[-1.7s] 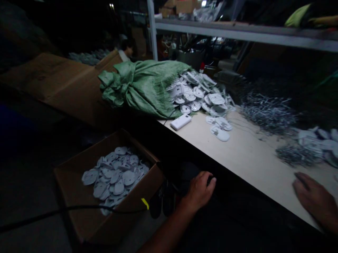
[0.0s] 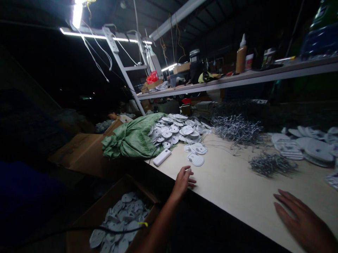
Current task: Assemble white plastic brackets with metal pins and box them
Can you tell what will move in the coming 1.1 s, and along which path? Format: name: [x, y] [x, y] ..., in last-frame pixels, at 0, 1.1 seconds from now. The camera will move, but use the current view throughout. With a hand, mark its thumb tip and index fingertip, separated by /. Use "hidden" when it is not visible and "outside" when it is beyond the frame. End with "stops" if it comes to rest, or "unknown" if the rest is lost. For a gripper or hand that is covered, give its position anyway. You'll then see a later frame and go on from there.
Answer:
left hand: [191, 167]/[190, 167] [194, 158]/[192, 156]

